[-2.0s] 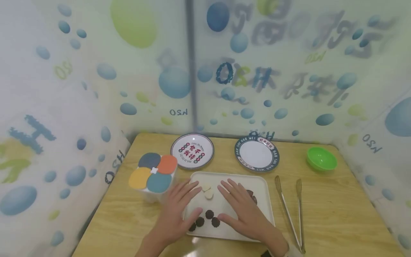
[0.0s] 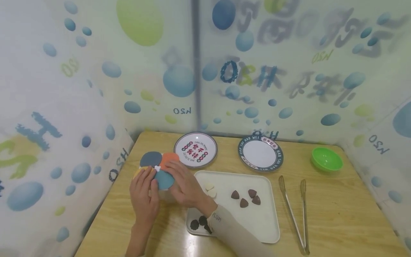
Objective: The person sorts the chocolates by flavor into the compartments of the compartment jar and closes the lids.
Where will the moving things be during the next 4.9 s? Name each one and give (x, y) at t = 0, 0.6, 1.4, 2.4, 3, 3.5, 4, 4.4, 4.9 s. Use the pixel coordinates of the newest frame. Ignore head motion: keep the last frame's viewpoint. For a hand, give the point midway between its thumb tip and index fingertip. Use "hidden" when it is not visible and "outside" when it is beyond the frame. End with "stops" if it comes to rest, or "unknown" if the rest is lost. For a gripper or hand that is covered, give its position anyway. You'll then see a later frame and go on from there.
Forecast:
metal tongs: (297, 213) (297, 213) (297, 213) (297, 213) (297, 213) (297, 213) (297, 211) (301, 204) (271, 204)
left hand: (151, 175) (157, 181) (152, 177) (145, 168) stops
right hand: (163, 177) (162, 177) (164, 176) (164, 182) (208, 196) (274, 203) (292, 215) (299, 215) (273, 220)

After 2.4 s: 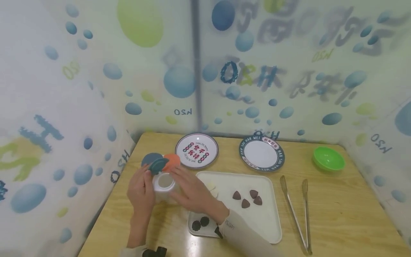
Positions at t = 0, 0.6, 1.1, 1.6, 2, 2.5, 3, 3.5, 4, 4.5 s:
metal tongs: (299, 213) (299, 213) (299, 213) (297, 210) (301, 203) (270, 202) (262, 209) (263, 212) (261, 209) (236, 194)
brown heart-shaped chocolate: (245, 203) (245, 203) (245, 203) (245, 203) (245, 203) (245, 203) (245, 203) (246, 202) (244, 199) (217, 184)
right hand: (165, 183) (209, 196) (275, 203) (294, 215) (301, 215) (275, 220) (270, 230) (271, 232) (270, 230) (248, 211)

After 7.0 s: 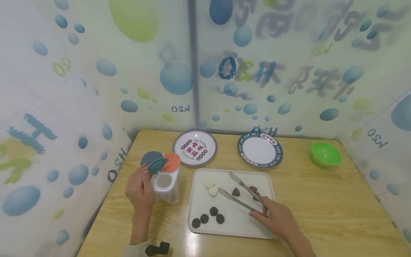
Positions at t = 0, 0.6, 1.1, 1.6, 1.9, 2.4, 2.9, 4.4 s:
metal tongs: (244, 196) (250, 200) (249, 198) (239, 192) (227, 187) (200, 186) (188, 184) (239, 193)
brown heart-shaped chocolate: (236, 192) (236, 192) (233, 188) (220, 182) (208, 178) (180, 179) (169, 180) hidden
right hand: (251, 211) (257, 215) (255, 212) (245, 205) (233, 200) (213, 198) (197, 196) (245, 207)

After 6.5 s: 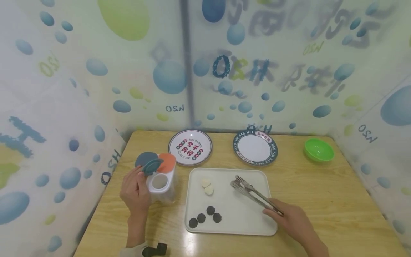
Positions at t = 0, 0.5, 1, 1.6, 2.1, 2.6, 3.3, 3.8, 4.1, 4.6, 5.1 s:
compartment jar with four colored lids: (156, 176) (156, 176) (155, 175) (156, 175) (156, 175) (156, 176) (157, 176) (157, 176) (161, 173) (165, 169) (165, 170)
metal tongs: (257, 196) (225, 184) (187, 181) (198, 178) (218, 180) (249, 189) (265, 200) (265, 201) (264, 202) (260, 195) (227, 178)
brown heart-shaped chocolate: (237, 183) (202, 173) (161, 176) hidden hidden hidden hidden hidden hidden hidden hidden
brown heart-shaped chocolate: (249, 188) (249, 188) (249, 188) (249, 188) (249, 188) (249, 188) (249, 188) (249, 188) (249, 187) (242, 180) (205, 165)
left hand: (139, 171) (138, 170) (138, 171) (140, 171) (139, 171) (139, 172) (138, 174) (139, 172) (144, 169) (149, 165) (149, 164)
right hand: (261, 207) (231, 194) (198, 191) (210, 193) (228, 193) (255, 203) (273, 214) (272, 215) (271, 214) (264, 208) (235, 192)

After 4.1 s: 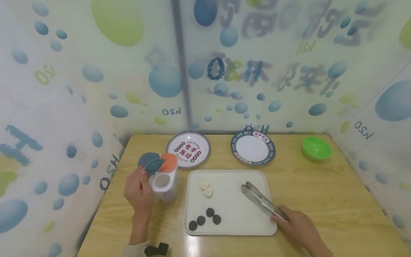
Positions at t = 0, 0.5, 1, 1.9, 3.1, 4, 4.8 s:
metal tongs: (263, 202) (259, 195) (224, 179) (204, 179) (249, 189) (299, 195) (298, 202)
brown heart-shaped chocolate: (247, 188) (240, 180) (202, 166) hidden hidden hidden hidden
right hand: (270, 214) (263, 208) (233, 193) (215, 191) (255, 199) (300, 207) unknown

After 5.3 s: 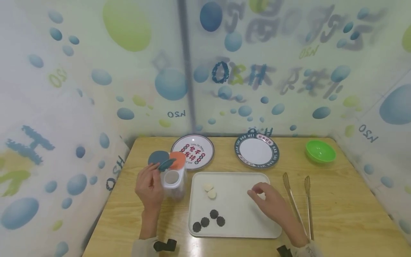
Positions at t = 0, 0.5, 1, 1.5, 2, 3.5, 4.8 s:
left hand: (154, 170) (154, 168) (155, 169) (158, 173) (159, 174) (138, 170) (160, 176)
right hand: (247, 190) (210, 180) (184, 163) (176, 160) (176, 161) (177, 166) (166, 172)

